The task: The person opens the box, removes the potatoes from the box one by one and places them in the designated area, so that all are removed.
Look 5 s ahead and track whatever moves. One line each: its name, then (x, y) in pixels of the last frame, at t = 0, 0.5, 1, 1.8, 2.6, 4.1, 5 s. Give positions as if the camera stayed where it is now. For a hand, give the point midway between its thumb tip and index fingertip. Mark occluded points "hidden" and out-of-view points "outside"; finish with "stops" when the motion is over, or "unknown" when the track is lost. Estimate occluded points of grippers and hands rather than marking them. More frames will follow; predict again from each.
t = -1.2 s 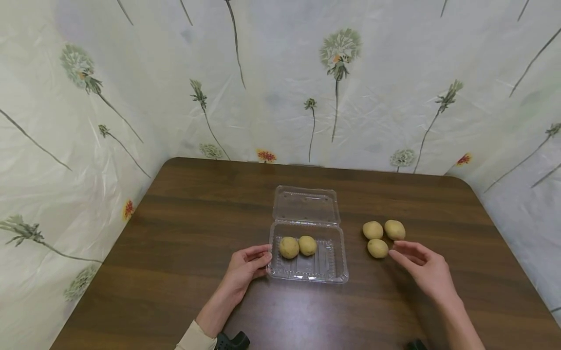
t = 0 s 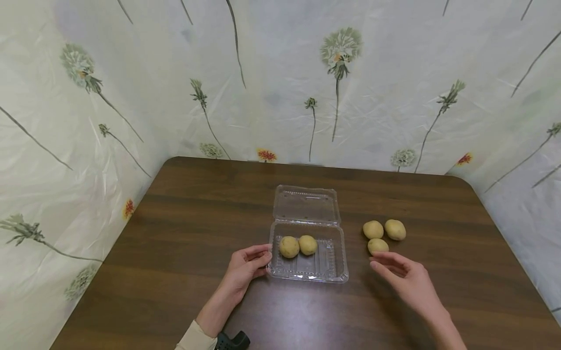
right hand: (379, 255) (368, 247) (361, 244) (342, 245) (327, 242) (314, 233) (308, 240)

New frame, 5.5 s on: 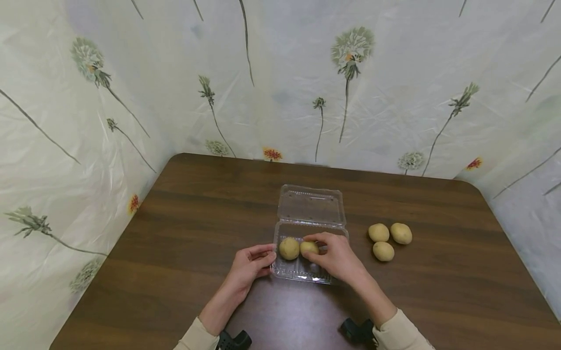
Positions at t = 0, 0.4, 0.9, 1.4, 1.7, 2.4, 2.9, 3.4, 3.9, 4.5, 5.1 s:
small yellow potato: (309, 250) (310, 249) (314, 252) (317, 254) (320, 255) (325, 257) (330, 259) (334, 260) (338, 263) (347, 263) (358, 264)
right hand: (313, 243) (315, 243) (319, 245) (323, 248) (325, 249) (331, 251) (335, 253) (339, 255) (343, 257) (353, 257) (363, 258)

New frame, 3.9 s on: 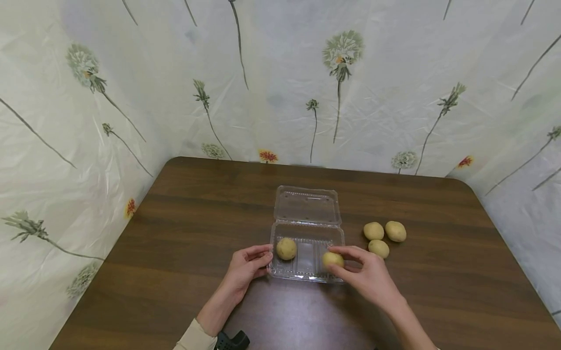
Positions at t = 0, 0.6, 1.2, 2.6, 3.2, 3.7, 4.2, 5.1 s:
small yellow potato: (333, 261) (342, 260) (353, 262) (377, 269) (389, 270) (395, 269) (400, 263) (403, 254)
right hand: (338, 255) (348, 254) (358, 255) (381, 262) (393, 261) (398, 260) (404, 254) (408, 245)

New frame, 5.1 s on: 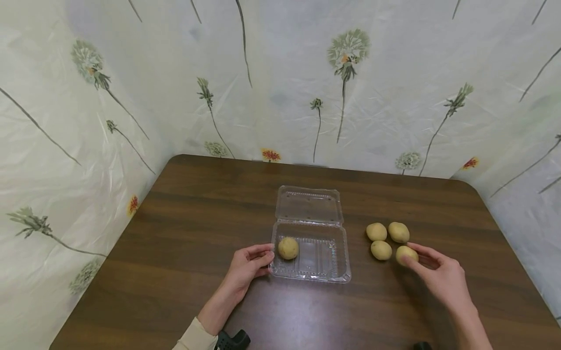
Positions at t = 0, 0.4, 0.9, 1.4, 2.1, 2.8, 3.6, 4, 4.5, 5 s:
right hand: (411, 246) (410, 245) (408, 243) (409, 244) (410, 245) (409, 243) (413, 244) (419, 251) (411, 260) (402, 263)

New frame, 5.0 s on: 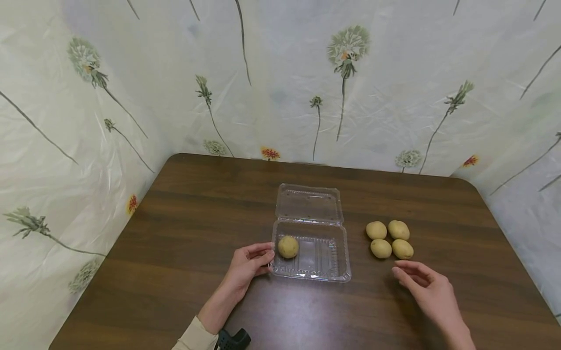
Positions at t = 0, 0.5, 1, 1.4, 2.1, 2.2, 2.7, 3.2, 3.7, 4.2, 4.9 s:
right hand: (402, 262) (393, 263) (387, 262) (382, 261) (371, 261) (369, 260) (363, 260) (354, 258) (344, 258) (334, 256) (323, 256)

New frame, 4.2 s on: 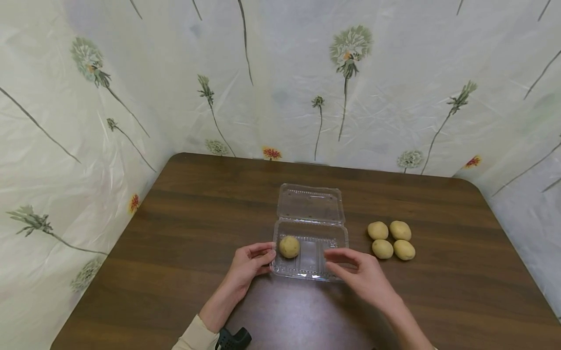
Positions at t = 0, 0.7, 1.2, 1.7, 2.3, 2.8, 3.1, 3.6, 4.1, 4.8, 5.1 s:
round darker yellow potato: (289, 247) (289, 247) (289, 247) (289, 247) (289, 247) (289, 246) (290, 247) (291, 249) (294, 250) (301, 251) (304, 252)
right hand: (335, 256) (324, 256) (317, 252) (309, 246) (303, 241) (299, 237) (298, 240) (296, 243) (301, 242) (308, 244) (311, 245)

